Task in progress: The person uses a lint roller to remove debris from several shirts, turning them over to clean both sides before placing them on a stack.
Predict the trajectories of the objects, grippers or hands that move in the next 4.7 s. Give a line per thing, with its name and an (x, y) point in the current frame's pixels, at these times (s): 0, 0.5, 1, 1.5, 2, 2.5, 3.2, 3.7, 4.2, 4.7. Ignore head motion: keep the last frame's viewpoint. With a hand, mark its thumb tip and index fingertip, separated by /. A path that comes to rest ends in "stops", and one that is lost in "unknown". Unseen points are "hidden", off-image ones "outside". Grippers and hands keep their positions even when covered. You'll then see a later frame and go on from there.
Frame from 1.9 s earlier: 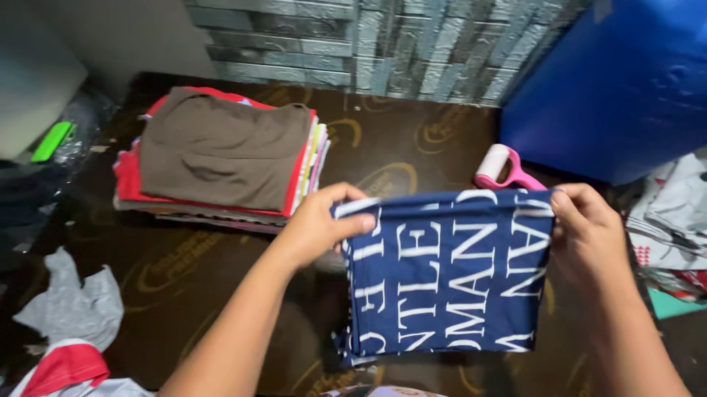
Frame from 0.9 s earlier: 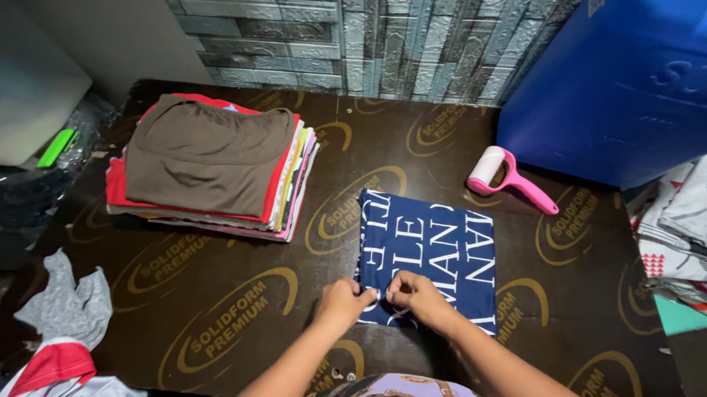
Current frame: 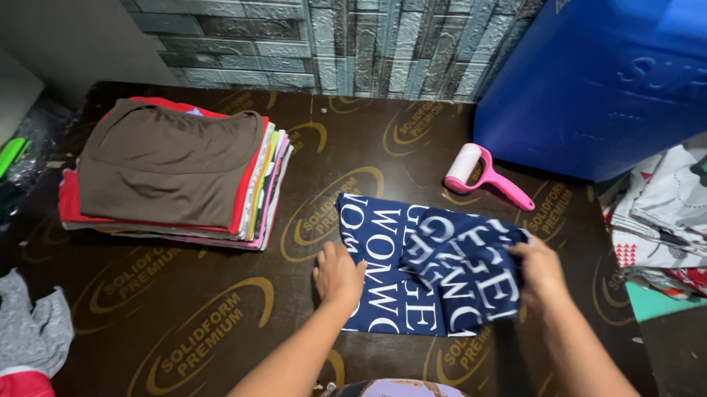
navy shirt with white lettering: (425, 267) (420, 278) (419, 296) (424, 301) (425, 272) (429, 262) (419, 209) (422, 222) (434, 262) (425, 251)
pink lint roller: (485, 174) (485, 174) (485, 174) (485, 174) (480, 172) (498, 212) (498, 203) (519, 208) (554, 304) (505, 238)
left hand: (363, 263)/(345, 252) (305, 264)/(292, 259) (308, 296)/(289, 262) (339, 293)/(337, 287) (349, 207)/(341, 185) (335, 185)/(331, 181) (371, 240)/(368, 212) (324, 245)/(331, 234) (341, 320)/(332, 316) (355, 268)/(336, 240)
right hand: (510, 248)/(505, 233) (567, 285)/(572, 281) (550, 313)/(552, 295) (518, 275)/(521, 274) (506, 200)/(522, 179) (510, 237)/(519, 221) (512, 231)/(514, 221) (538, 241)/(541, 228) (583, 342)/(577, 328) (512, 280)/(507, 256)

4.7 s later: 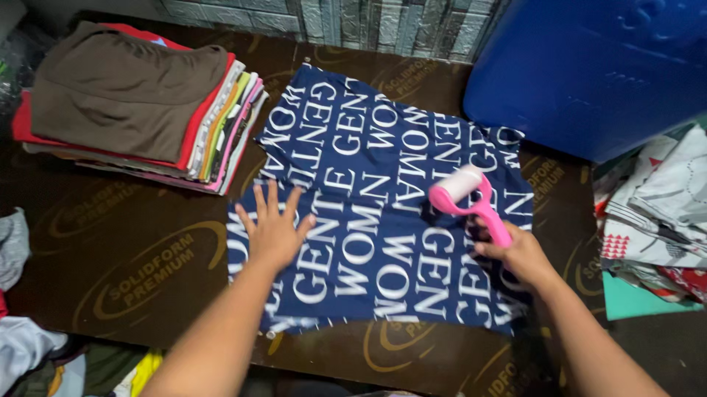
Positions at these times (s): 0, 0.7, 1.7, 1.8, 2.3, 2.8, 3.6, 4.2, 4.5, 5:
navy shirt with white lettering: (389, 210) (381, 225) (354, 222) (361, 227) (373, 232) (380, 234) (379, 247) (367, 248) (362, 251) (369, 257)
pink lint roller: (477, 204) (480, 291) (322, 300) (312, 297) (427, 321) (557, 364) (450, 339) (252, 268) (337, 277) (396, 292)
left hand: (313, 219)/(298, 189) (292, 306)/(278, 273) (227, 314)/(235, 303) (257, 308)/(266, 289) (339, 323)/(337, 285) (374, 343)/(379, 294) (284, 351)/(271, 290) (220, 303)/(217, 265) (225, 297)/(219, 263) (279, 306)/(276, 260)
right hand: (477, 248)/(477, 224) (486, 335)/(493, 324) (327, 295)/(342, 302) (318, 297)/(334, 302) (433, 317)/(445, 326) (561, 359)/(568, 371) (459, 338)/(460, 351) (259, 265)/(278, 273) (339, 270)/(355, 283) (401, 285)/(419, 301)

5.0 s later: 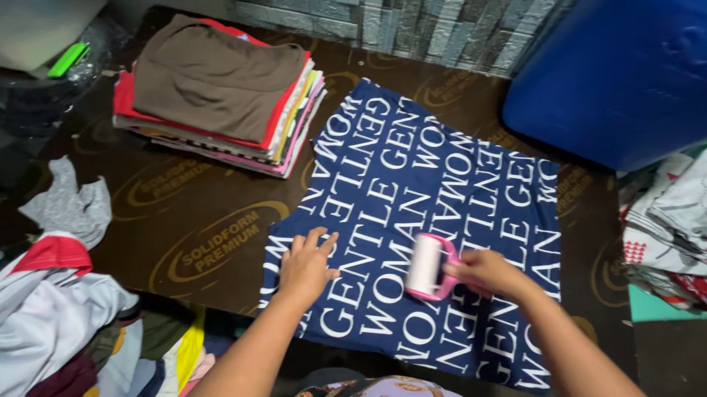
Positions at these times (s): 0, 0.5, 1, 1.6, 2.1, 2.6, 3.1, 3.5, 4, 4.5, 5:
navy shirt with white lettering: (422, 237) (422, 238) (420, 239) (420, 247) (425, 250) (412, 254) (417, 251) (418, 251) (420, 252) (408, 260) (414, 263)
pink lint roller: (445, 270) (475, 281) (568, 310) (488, 307) (377, 253) (452, 272) (478, 284) (483, 290) (568, 303) (495, 308) (361, 238)
left hand: (336, 276)/(335, 235) (427, 297)/(432, 250) (388, 284)/(386, 239) (339, 291)/(332, 240) (319, 278)/(322, 230) (318, 278)/(320, 228) (386, 290)/(397, 242) (440, 305)/(454, 257) (398, 281)/(401, 235) (356, 295)/(353, 239) (326, 280)/(314, 216)
right hand: (447, 266)/(461, 284) (481, 280)/(485, 290) (582, 313)/(581, 329) (497, 311)/(491, 322) (376, 253)/(387, 264) (449, 268)/(456, 283) (480, 283)/(483, 296) (489, 288)/(495, 303) (576, 305)/(578, 319) (503, 308)/(498, 319) (361, 236)/(371, 248)

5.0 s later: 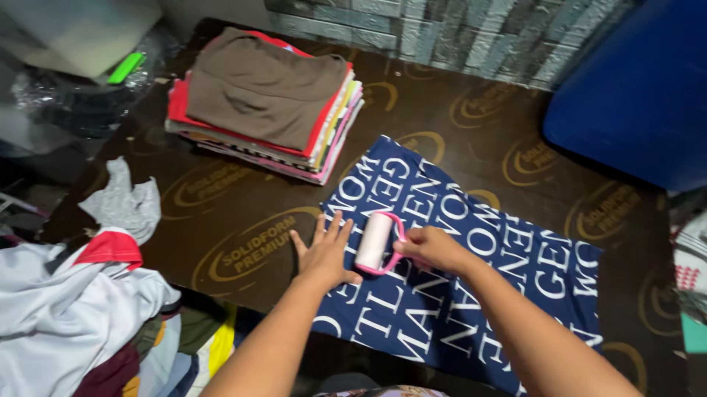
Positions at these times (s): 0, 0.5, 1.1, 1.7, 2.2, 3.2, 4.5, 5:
navy shirt with white lettering: (447, 276) (435, 275) (441, 276) (445, 281) (446, 267) (441, 262) (439, 263) (430, 247)
pink lint roller: (394, 246) (500, 279) (566, 310) (635, 335) (432, 210) (509, 235) (437, 212) (423, 150)
left hand: (357, 285)/(348, 220) (368, 281)/(359, 219) (468, 310)/(462, 250) (494, 322)/(497, 261) (365, 226)/(357, 181) (424, 240)/(429, 189) (388, 237)/(367, 190) (380, 233)/(363, 186)
right hand: (395, 244)/(404, 256) (498, 273)/(498, 284) (569, 310)/(583, 329) (637, 333)/(645, 347) (433, 206)/(444, 220) (512, 233)/(518, 245) (437, 218)/(439, 228) (408, 162)/(418, 164)

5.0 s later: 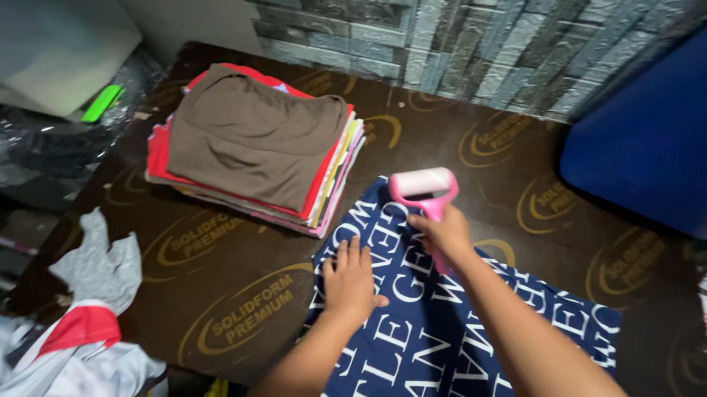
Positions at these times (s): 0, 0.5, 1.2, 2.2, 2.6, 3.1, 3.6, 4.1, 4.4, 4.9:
navy shirt with white lettering: (442, 320) (444, 329) (626, 199) (513, 290) (498, 301) (496, 267) (507, 256) (495, 255) (502, 238) (506, 241)
pink lint roller: (429, 203) (608, 322) outside (595, 358) (626, 325) (583, 241) (559, 269) stops
left hand: (385, 302)/(364, 246) (377, 241)/(354, 217) (453, 48)/(459, 3) (416, 320)/(422, 285) (386, 246)/(379, 239) (409, 161)/(390, 164) (439, 148)/(442, 146) (428, 156)/(411, 151) (438, 111)/(432, 104) (482, 163)/(476, 133)
right hand: (413, 219)/(424, 218) (583, 331)/(601, 332) outside (595, 396)/(598, 376) (618, 354)/(613, 337) (582, 261)/(581, 243) (615, 219)/(623, 200) (634, 246)/(647, 241) (661, 231)/(664, 235) (643, 227)/(655, 222)

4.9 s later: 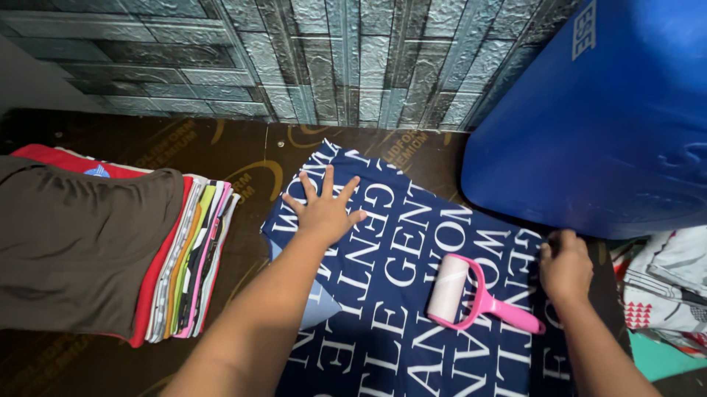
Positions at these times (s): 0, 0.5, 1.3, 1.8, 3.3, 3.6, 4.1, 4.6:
navy shirt with white lettering: (411, 292) (404, 335) (386, 395) (389, 394) (419, 395) (413, 391) outside outside
pink lint roller: (479, 301) (477, 289) outside outside outside outside outside outside
left hand: (365, 215)/(356, 180) (304, 377)/(301, 357) outside outside outside outside outside outside
right hand: (544, 244)/(555, 237) (475, 303)/(475, 305) outside outside outside outside outside outside

